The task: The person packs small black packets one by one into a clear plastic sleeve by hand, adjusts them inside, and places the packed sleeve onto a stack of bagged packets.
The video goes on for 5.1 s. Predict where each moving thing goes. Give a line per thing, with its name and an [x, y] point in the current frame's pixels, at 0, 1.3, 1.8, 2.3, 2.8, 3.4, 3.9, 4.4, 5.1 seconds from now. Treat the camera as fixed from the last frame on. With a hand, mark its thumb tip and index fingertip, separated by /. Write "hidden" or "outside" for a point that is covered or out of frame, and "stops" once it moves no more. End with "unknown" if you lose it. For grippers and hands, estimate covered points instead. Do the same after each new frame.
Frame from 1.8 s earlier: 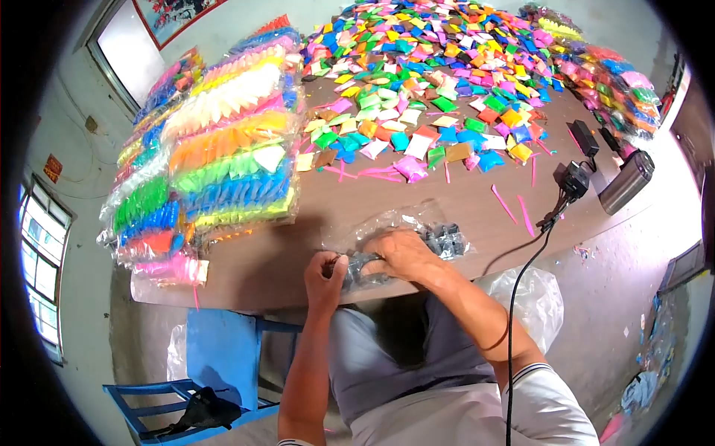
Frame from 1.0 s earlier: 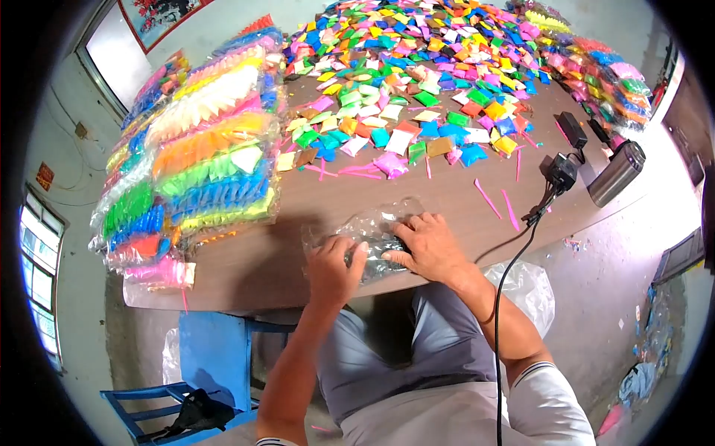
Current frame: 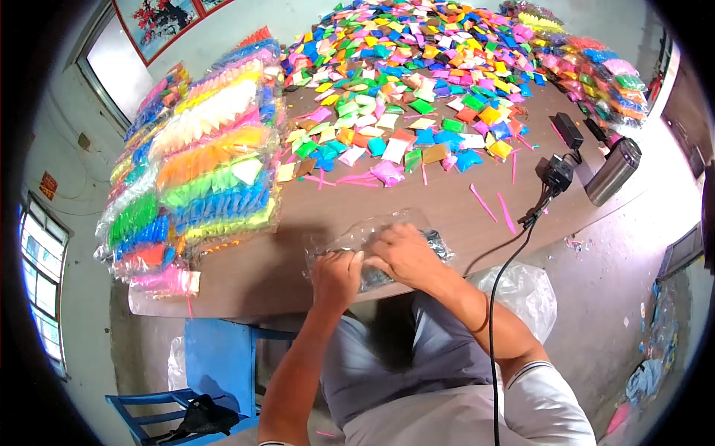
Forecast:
clear plastic sleeve of black packets: [380, 256] [378, 258] [382, 260] [382, 260] [381, 265] [380, 263] [385, 269] stops
left hand: [359, 255]/[354, 264] [346, 252]/[340, 256] [341, 260]/[334, 273] [347, 255]/[338, 266] [362, 257]/[354, 261] [363, 259]/[353, 260] [332, 264]/[326, 263] [293, 256]/[309, 282] [308, 273]/[307, 290]
right hand: [371, 264]/[377, 249] [367, 256]/[375, 253] [369, 258]/[377, 254] [395, 250]/[406, 245] [369, 230]/[369, 213] [370, 253]/[374, 251] [388, 269]/[385, 265] [388, 276]/[385, 273] [389, 276]/[388, 272]

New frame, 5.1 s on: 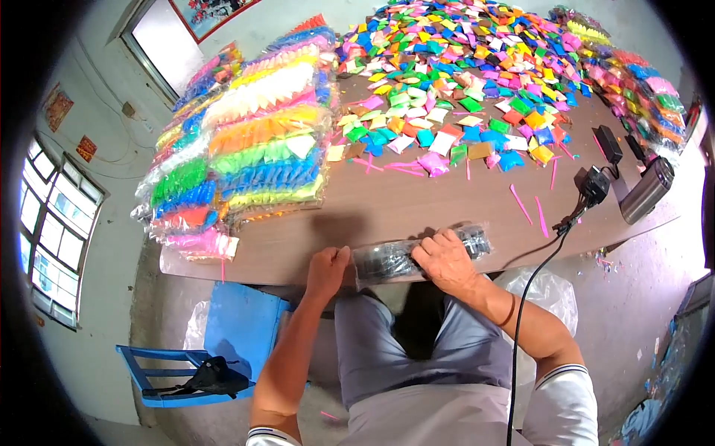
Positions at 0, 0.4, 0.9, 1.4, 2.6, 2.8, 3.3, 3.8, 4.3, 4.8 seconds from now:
clear plastic sleeve of black packets: [419, 254] [419, 257] [417, 254] [423, 254] [424, 251] [420, 252] [424, 251] [418, 241] [407, 229] [410, 227]
left hand: [347, 247]/[343, 264] [351, 255]/[347, 268] [388, 254]/[382, 253] [418, 281]/[409, 280] [419, 280]/[412, 283] [421, 280]/[413, 281] [416, 279]/[410, 282] [382, 269]/[375, 273] [404, 246]/[397, 247] [408, 260]/[402, 255]
right hand: [424, 259]/[423, 255] [423, 271]/[411, 255] [422, 271]/[413, 256] [436, 277]/[435, 262] [495, 241]/[503, 228] [471, 258]/[476, 238] [442, 266]/[434, 245] [430, 255]/[424, 239] [415, 243]/[414, 227] [483, 317]/[483, 308]

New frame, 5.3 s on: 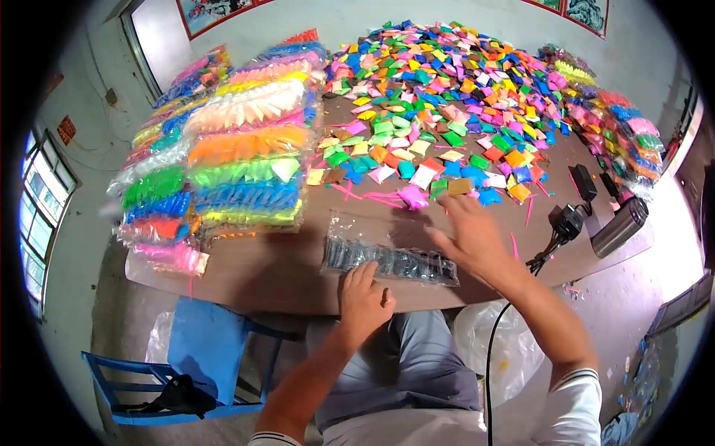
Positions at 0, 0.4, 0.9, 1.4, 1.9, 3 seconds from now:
clear plastic sleeve of black packets: [390, 259] [388, 258] [384, 263] [388, 262] [387, 261] [390, 238]
left hand: [387, 293]/[379, 286] [389, 290]/[381, 285] [391, 287]/[383, 282] [381, 287]/[374, 288] [371, 259]/[364, 265] [322, 259]/[315, 267]
right hand: [434, 231]/[442, 200] [399, 241]/[399, 231] [396, 261]/[394, 257] [391, 279]/[386, 261] [393, 278]/[390, 271] [409, 245]/[403, 240]

